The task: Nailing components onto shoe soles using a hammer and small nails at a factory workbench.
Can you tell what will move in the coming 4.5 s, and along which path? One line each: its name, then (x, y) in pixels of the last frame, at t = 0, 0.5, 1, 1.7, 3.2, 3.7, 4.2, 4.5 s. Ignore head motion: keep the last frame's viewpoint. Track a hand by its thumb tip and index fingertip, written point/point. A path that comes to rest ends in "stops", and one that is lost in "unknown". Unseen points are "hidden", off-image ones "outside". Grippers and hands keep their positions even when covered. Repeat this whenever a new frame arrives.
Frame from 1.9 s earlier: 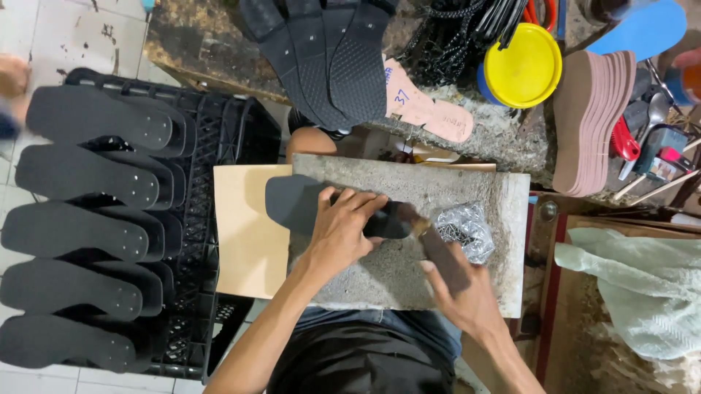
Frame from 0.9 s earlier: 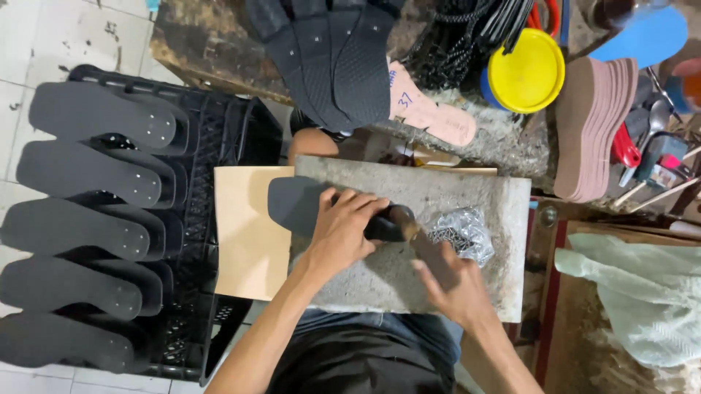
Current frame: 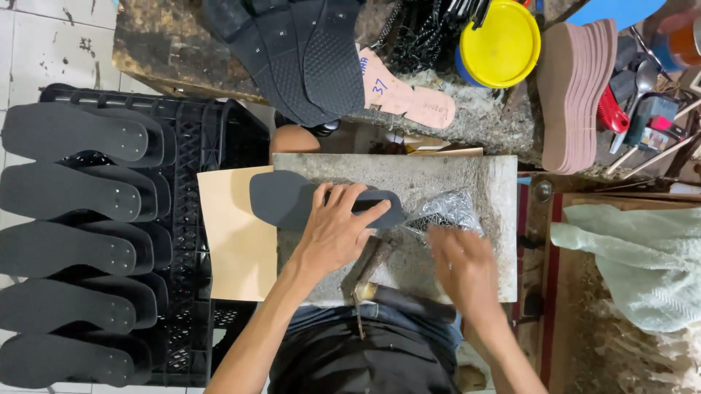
hammer with dark handle: (381, 293) (381, 293) (381, 293) (413, 279) (414, 237) (464, 275) (402, 236) (377, 295)
left hand: (364, 225)/(386, 203) (386, 231)/(388, 213) (397, 257)/(396, 249) (389, 214)/(387, 211) (364, 224)/(361, 189) (359, 221)/(358, 185) (361, 224)/(360, 187) (349, 222)/(384, 210)
right hand: (436, 242)/(432, 240) (441, 228)/(439, 226) (402, 252)/(404, 259) (409, 304)/(414, 284) (427, 271)/(430, 260) (432, 264)/(427, 259) (399, 262)/(411, 248) (382, 310)/(405, 293)

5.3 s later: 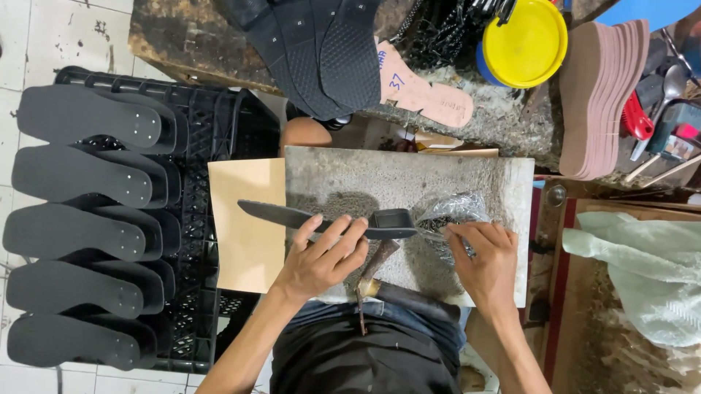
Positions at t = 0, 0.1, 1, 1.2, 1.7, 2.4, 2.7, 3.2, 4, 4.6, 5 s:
hammer with dark handle: (383, 291) (383, 291) (381, 290) (382, 291) (427, 246) (421, 242) (467, 284) (447, 298) (398, 240) (390, 291) (390, 291)
black heeled shoe sole: (326, 222) (329, 219) (334, 208) (334, 208) (332, 210) (327, 209) (332, 211) (330, 214) (332, 210) (336, 199) (340, 198)
left hand: (354, 232)/(365, 243) (355, 230)/(366, 239) (383, 220)/(379, 216) (384, 211)/(381, 210) (378, 210)/(378, 213) (378, 212)/(378, 208) (361, 240)/(355, 197) (353, 240)/(355, 204) (354, 234)/(356, 196) (367, 223)/(383, 202) (387, 233)/(387, 214)
right hand: (450, 231)/(449, 232) (452, 231)/(452, 232) (382, 302)/(397, 278) (386, 308)/(399, 289) (421, 280)/(428, 255) (414, 270)/(423, 249) (460, 288)/(457, 266) (439, 267)/(411, 243) (404, 263)/(423, 251) (437, 242)/(440, 232) (450, 232)/(449, 232)

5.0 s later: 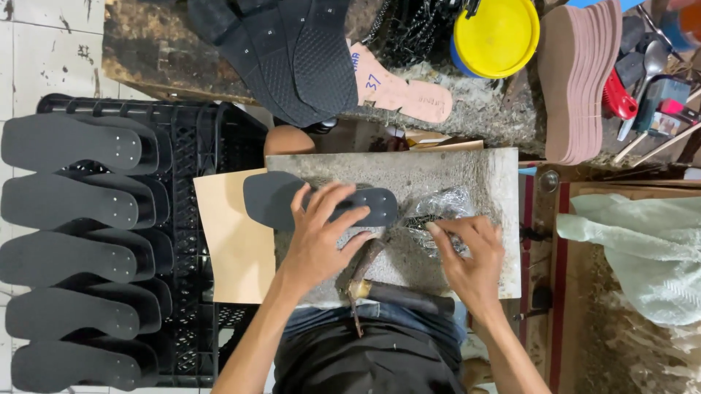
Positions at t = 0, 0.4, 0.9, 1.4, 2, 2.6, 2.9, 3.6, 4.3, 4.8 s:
hammer with dark handle: (376, 291) (376, 291) (370, 291) (409, 266) (426, 270) (489, 320) (392, 255) (399, 235) (380, 275) (380, 275)
black heeled shoe sole: (320, 204) (321, 206) (318, 204) (316, 205) (308, 206) (310, 208) (308, 211) (313, 206) (298, 216) (120, 196)
left hand: (372, 234)/(370, 216) (388, 264)/(387, 255) (367, 221)/(363, 219) (369, 222)/(368, 222) (357, 216)/(351, 238) (343, 231)/(337, 195) (337, 229)/(338, 196) (337, 230)/(335, 195) (291, 209)/(262, 204) (61, 197)/(53, 207)
right hand: (434, 229)/(433, 229) (394, 255)/(399, 268) (379, 307)/(393, 289) (410, 293)/(416, 284) (407, 298)/(410, 296) (454, 339)/(429, 279) (364, 286)/(361, 222) (389, 265)/(392, 244) (305, 279)/(315, 251) (151, 223)/(157, 191)

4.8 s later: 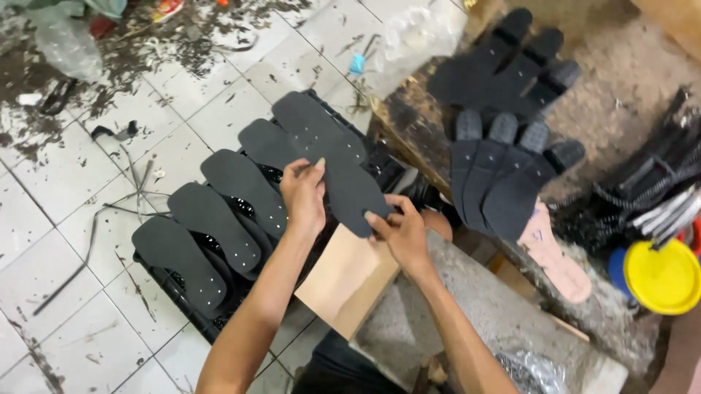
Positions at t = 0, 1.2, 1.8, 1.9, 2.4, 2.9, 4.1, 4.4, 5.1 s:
black heeled shoe sole: (342, 181) (324, 130) stops
black heeled shoe sole: (528, 188) (532, 176) (543, 204) (541, 224) (471, 357) (491, 391) (486, 354) (473, 290) (470, 294)
left hand: (324, 159)/(308, 159) (301, 104)/(274, 101) (379, 137)/(365, 125) (447, 196)/(445, 187) (487, 305)/(477, 293) (501, 355)/(499, 347) (499, 321)/(499, 328) (497, 335)/(511, 323) (490, 340)/(507, 328)
right hand: (369, 216)/(381, 198) (481, 186)/(513, 172) (507, 219)/(549, 215) (501, 253)/(546, 248) (512, 384)/(519, 355) (526, 371)/(531, 346) (510, 386)/(507, 371) outside/(487, 393) (547, 382)/(552, 382)

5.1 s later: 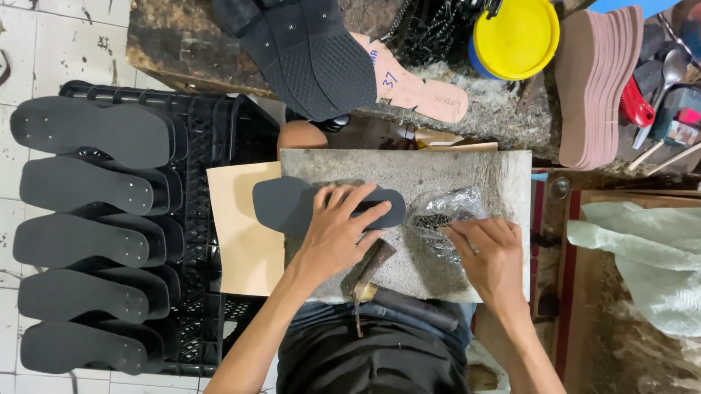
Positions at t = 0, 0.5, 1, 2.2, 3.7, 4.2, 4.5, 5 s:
hammer with dark handle: (380, 295) (380, 295) (375, 294) (443, 235) (416, 226) (418, 276) (378, 293) (386, 297)
clear plastic bag of nails: (447, 221) (447, 221) (447, 221) (447, 221) (447, 221) (447, 221) (447, 221) (459, 229)
left hand: (379, 230)/(386, 209) (413, 277)/(404, 258) (389, 207)/(386, 203) (386, 200)/(389, 204) (369, 229)/(368, 190) (376, 235)/(369, 189) (372, 228)/(389, 203) (428, 215)/(436, 202)
right hand: (447, 230)/(450, 228) (409, 261)/(412, 270) (377, 309)/(387, 294) (427, 254)/(430, 248) (410, 257)/(422, 230) (421, 285)/(421, 277) (398, 301)/(412, 285) (463, 260)/(463, 255)

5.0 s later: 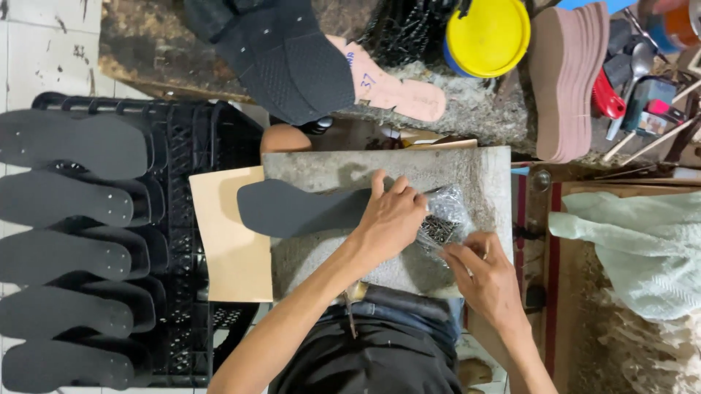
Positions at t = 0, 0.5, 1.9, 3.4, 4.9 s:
hammer with dark handle: (372, 294) (372, 294) (372, 294) (367, 291) (452, 265)
black heeled shoe sole: (311, 209) (311, 209) (324, 206) stops
clear plastic bag of nails: (442, 224) (471, 231) (454, 218) stops
left hand: (412, 211)/(420, 198) (490, 200)/(490, 203) (381, 229)/(381, 196) (386, 224)/(382, 219) (391, 212)/(390, 220)
right hand: (447, 254)/(447, 249) (481, 249)/(482, 251) (468, 222)/(471, 217) (367, 300)/(384, 280) (430, 286)/(440, 279)

